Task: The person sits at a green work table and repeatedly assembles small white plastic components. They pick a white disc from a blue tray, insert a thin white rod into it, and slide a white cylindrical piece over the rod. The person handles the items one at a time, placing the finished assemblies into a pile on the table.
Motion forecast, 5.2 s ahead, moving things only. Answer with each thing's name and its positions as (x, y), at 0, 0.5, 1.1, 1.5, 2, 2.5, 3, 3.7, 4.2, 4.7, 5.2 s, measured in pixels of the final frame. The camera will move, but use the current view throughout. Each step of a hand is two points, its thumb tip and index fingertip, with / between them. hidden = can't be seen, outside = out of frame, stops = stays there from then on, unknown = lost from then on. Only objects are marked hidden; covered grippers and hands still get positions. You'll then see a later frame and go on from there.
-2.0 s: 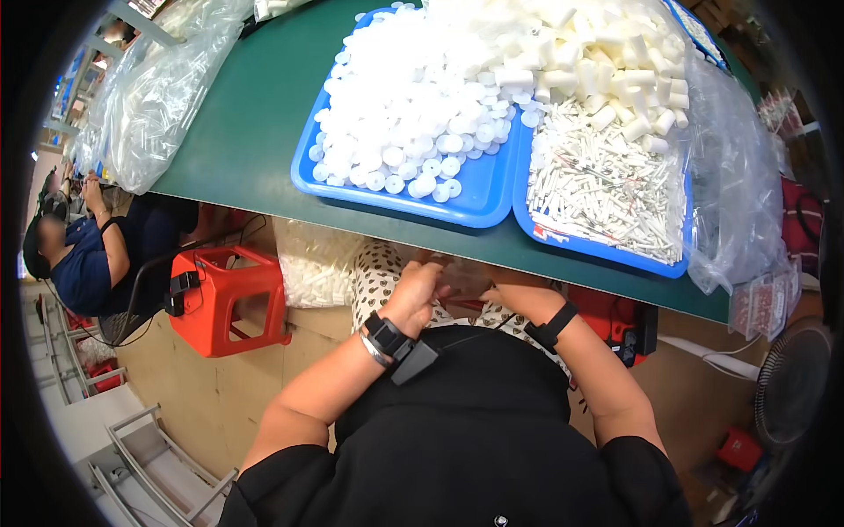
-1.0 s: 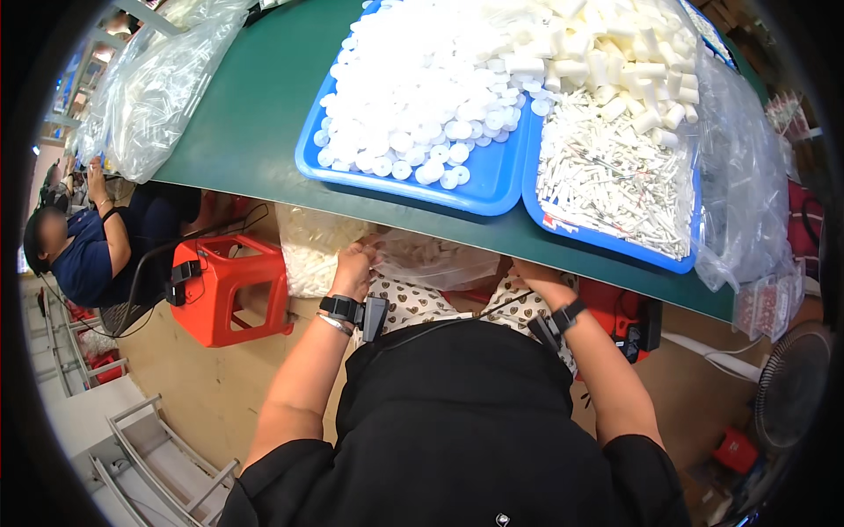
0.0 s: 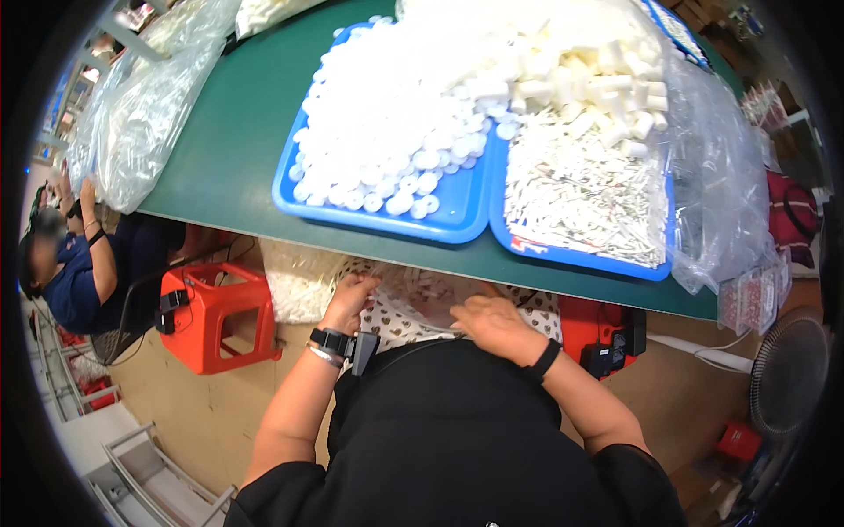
clear plastic bag of assemblies: (425, 295) (400, 282) stops
white plastic disc: hidden hidden hidden (496, 237) (495, 258) (503, 257) (507, 262) (502, 257) (489, 243) (498, 239) (506, 235)
thin white rod: hidden hidden (583, 202) (585, 234) (571, 250) (560, 263) (520, 267) (511, 261) (514, 265) (518, 254) (523, 243)
left hand: (377, 279)/(373, 280) (438, 280)/(434, 277) (441, 209)/(435, 198) (483, 228)/(497, 224) (479, 249)/(505, 243) (487, 254)/(503, 239) (491, 257)/(510, 245) (494, 258)/(514, 251) (474, 238)/(493, 231) unknown
right hand: (462, 325)/(467, 317) (547, 264)/(550, 257) (581, 215)/(583, 212) (592, 237)/(577, 225) (569, 254)/(558, 241) (551, 267)/(547, 253) (526, 283)/(530, 270) (519, 274)/(519, 266) (560, 212)/(562, 212) (548, 254)/(554, 247) (537, 255)/(531, 248)

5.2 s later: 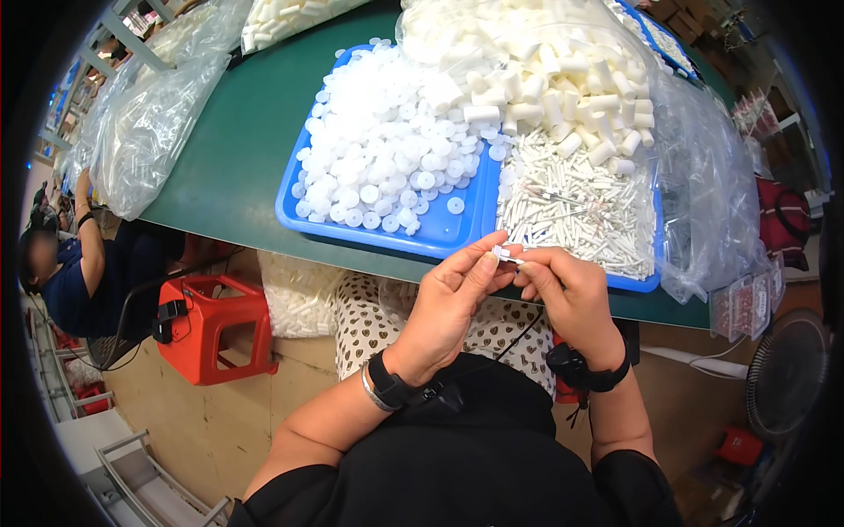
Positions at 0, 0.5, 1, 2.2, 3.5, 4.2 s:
white plastic disc: (497, 250) (494, 248) (499, 251) (500, 282) (468, 276) (498, 295)
thin white rod: (513, 258) (517, 266) (520, 278) (526, 327) (518, 282) hidden
white foam cylinder: hidden hidden (604, 189) (515, 302) (495, 278) (512, 300)
clear plastic tube: hidden hidden hidden hidden (525, 285) (515, 301)
left hand: (488, 253)/(500, 235) (479, 248)/(496, 235) (486, 246)/(508, 238) (512, 292)/(519, 271) (492, 264)/(499, 262) (504, 284)/(527, 255)
right hand: (527, 269)/(521, 262) (617, 177)/(612, 163) (607, 201)/(607, 185) (642, 243)/(644, 240) (528, 306)/(529, 279) (501, 311)/(507, 281)

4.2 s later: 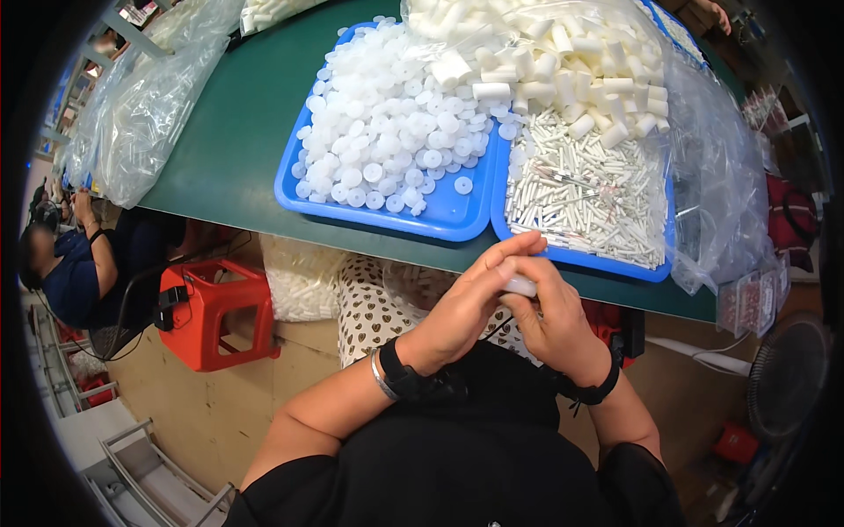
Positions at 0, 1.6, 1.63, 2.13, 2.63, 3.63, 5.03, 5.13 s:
white plastic disc: (506, 281) (477, 273) (476, 275) (455, 289) hidden hidden hidden hidden
white foam cylinder: (521, 286) (489, 289) (489, 291) (468, 294) hidden hidden hidden hidden
clear plastic tube: (524, 287) (490, 291) (491, 293) (469, 293) hidden hidden hidden hidden
thin white rod: hidden hidden hidden hidden hidden (583, 246) (531, 255) (530, 254)
left hand: (514, 269)/(537, 239) (450, 251)/(496, 240) (447, 249)/(495, 238) (449, 286)/(468, 306) (464, 198)/(469, 176) (504, 233)/(526, 222) (515, 256)/(534, 243) (515, 254)/(534, 242)
right hand: (509, 297)/(516, 266) (499, 272)/(477, 287) (500, 272)/(477, 289) (467, 302)/(475, 286) (568, 234)/(569, 238) (579, 248)/(577, 237) (535, 264)/(528, 271) (534, 260)/(529, 262)

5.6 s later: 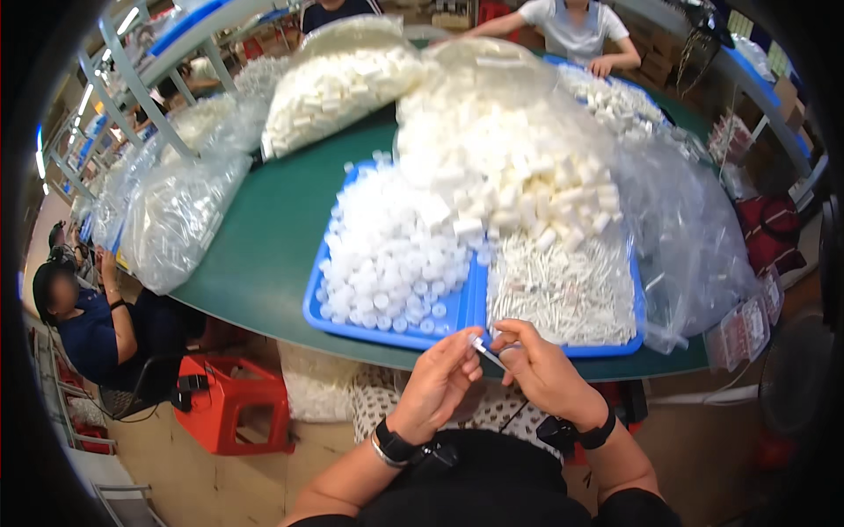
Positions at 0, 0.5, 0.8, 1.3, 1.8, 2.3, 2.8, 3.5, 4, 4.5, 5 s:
white plastic disc: (475, 341) (465, 328) (452, 327) (442, 325) (465, 329) (483, 344) (488, 350) (484, 348) (483, 346) (475, 347) (485, 345)
thin white rod: (491, 356) (484, 345) (469, 344) (460, 342) (491, 342) (497, 351) (497, 354) (498, 354) (494, 351) (491, 363) (503, 366)
left hand: (460, 338)/(480, 331) (448, 323)/(468, 316) (438, 318)/(455, 314) (428, 317)/(443, 307) (454, 325)/(468, 314) (478, 346)/(487, 327) (485, 351)/(493, 336) (480, 352)/(489, 335) (480, 350)/(489, 334) (464, 342)/(483, 334) (475, 341)/(498, 331)
right hand: (503, 352)/(502, 339) (517, 325)/(525, 328) (552, 264)/(557, 266) (532, 202)/(527, 202) (517, 359)/(517, 347) (509, 361)/(504, 345) (507, 356)/(503, 346) (507, 364)/(507, 369) (499, 360)/(501, 350) (584, 247)/(580, 241) (537, 330)/(530, 314)

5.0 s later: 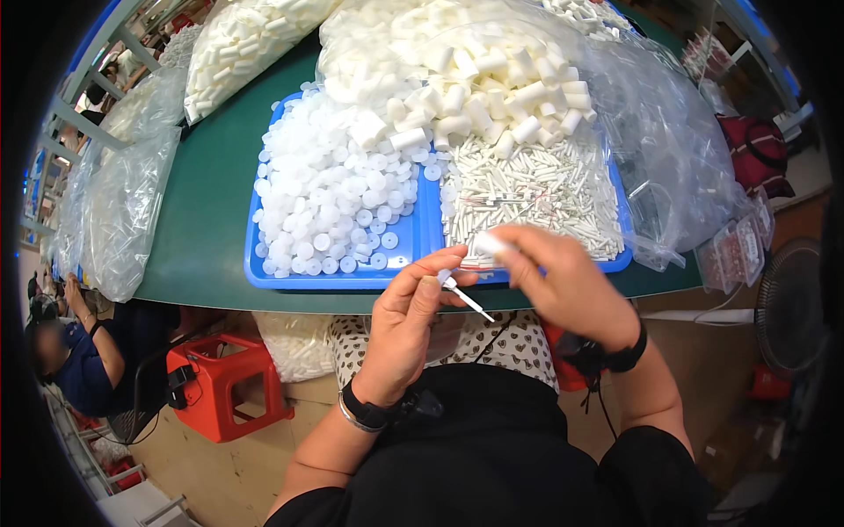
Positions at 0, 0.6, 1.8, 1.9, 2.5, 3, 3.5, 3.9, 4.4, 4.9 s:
white plastic disc: (444, 277) (453, 318) (443, 304) (439, 305) (433, 312) (428, 308) (430, 299) (425, 304) (452, 325) (454, 318)
thin white rod: (470, 300) (469, 332) (483, 335) (483, 331) (477, 330) (472, 322) (481, 306) hidden hidden hidden
white foam cylinder: (491, 245) (474, 300) (464, 319) (462, 317) (457, 324) (453, 315) (459, 303) (452, 298) (467, 325) (465, 319)
clear plastic tube: hidden hidden hidden hidden hidden hidden (491, 309) (477, 297) (471, 325) (467, 320)
left hand: (430, 274)/(458, 258) (461, 322)/(461, 299) (460, 317)/(461, 289) (455, 314)/(457, 292) (448, 306)/(459, 314) (443, 299)/(454, 306) (445, 285)/(460, 289) (449, 294)/(454, 285) (487, 328)/(487, 284) (447, 303)/(479, 281)
right hand: (506, 252)/(495, 233) (486, 294)/(469, 296) (547, 265)/(545, 253) (580, 230)/(579, 218) (626, 180)/(636, 175) (639, 176)/(642, 164) (505, 325)/(502, 296) (485, 316)/(488, 293) (475, 331)/(467, 313) (463, 328)/(466, 307)

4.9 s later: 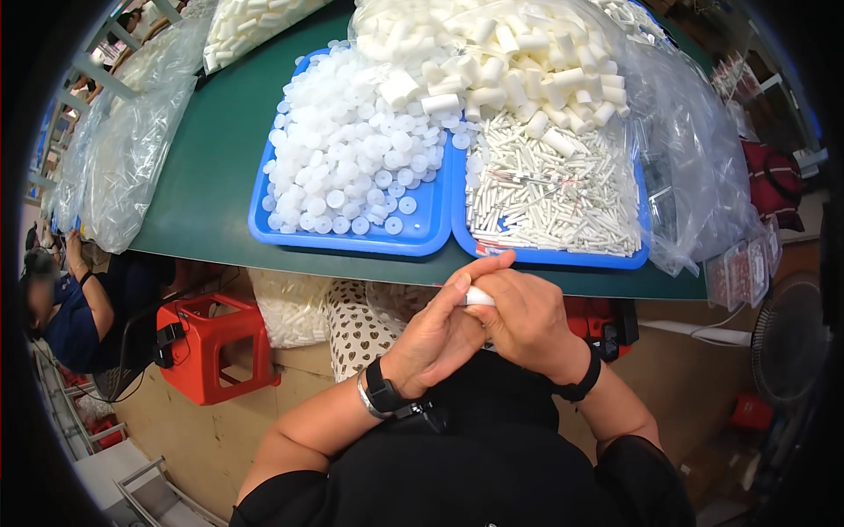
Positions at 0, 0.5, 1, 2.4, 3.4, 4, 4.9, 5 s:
white plastic disc: (470, 294) (465, 291) (455, 283) hidden hidden hidden hidden hidden
thin white rod: hidden hidden hidden hidden (594, 208) (540, 243) stops
left hand: (465, 278)/(499, 259) (462, 269)/(498, 250) (433, 270)/(485, 252) (412, 236)/(410, 221) (410, 219)/(411, 210) (457, 244)/(475, 241) (462, 252)/(486, 246) (461, 252)/(485, 247)
right hand: (477, 306)/(483, 284) (477, 305)/(483, 280) (462, 299)/(465, 285) (563, 210)/(557, 202) (579, 214)/(570, 197) (532, 248)/(523, 233) (531, 249)/(522, 234) (526, 255)/(521, 239)

